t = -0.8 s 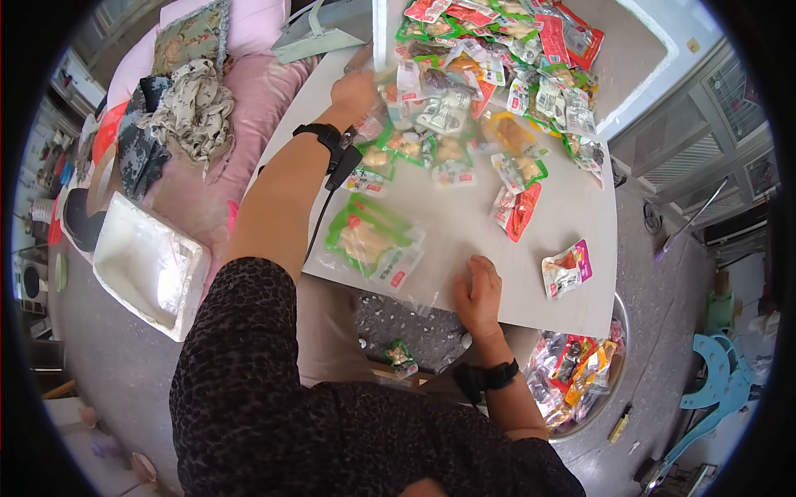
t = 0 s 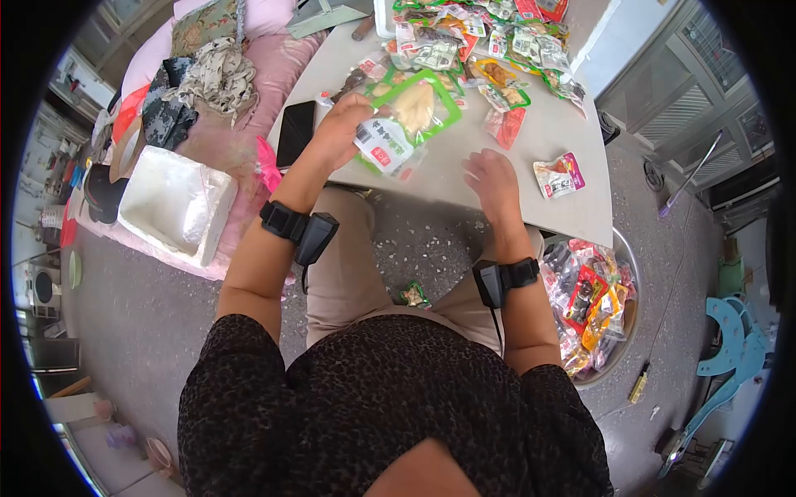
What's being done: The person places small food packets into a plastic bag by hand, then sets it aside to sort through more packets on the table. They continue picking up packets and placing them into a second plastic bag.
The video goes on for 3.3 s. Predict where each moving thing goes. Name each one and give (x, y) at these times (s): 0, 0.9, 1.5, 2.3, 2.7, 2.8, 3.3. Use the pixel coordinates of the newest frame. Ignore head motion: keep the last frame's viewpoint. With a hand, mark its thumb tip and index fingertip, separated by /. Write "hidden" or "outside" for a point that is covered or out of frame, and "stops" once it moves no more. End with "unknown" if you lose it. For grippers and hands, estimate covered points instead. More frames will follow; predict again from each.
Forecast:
green-edged food packet: (405, 119) (507, 199) (477, 187) (420, 162) (401, 147) (400, 147) (406, 149)
green-edged food packet: (384, 148) (384, 148) (384, 148) (383, 154) (376, 161) (374, 161) (380, 164)
clear plastic bag: (420, 170) (399, 156) (400, 154) (403, 161) (405, 160) (405, 161) (416, 164)
left hand: (372, 108)/(372, 108) (446, 188)/(437, 173) (434, 173)/(430, 173) (443, 194)/(436, 193) (444, 192)/(440, 186) (443, 195)/(440, 185) (420, 211)/(430, 196)
right hand: (484, 158)/(478, 152) (523, 215)/(522, 203) (494, 199)/(491, 188) (456, 187)/(450, 183) (437, 165)/(428, 160) (438, 167)/(429, 161) (479, 176)/(478, 173)

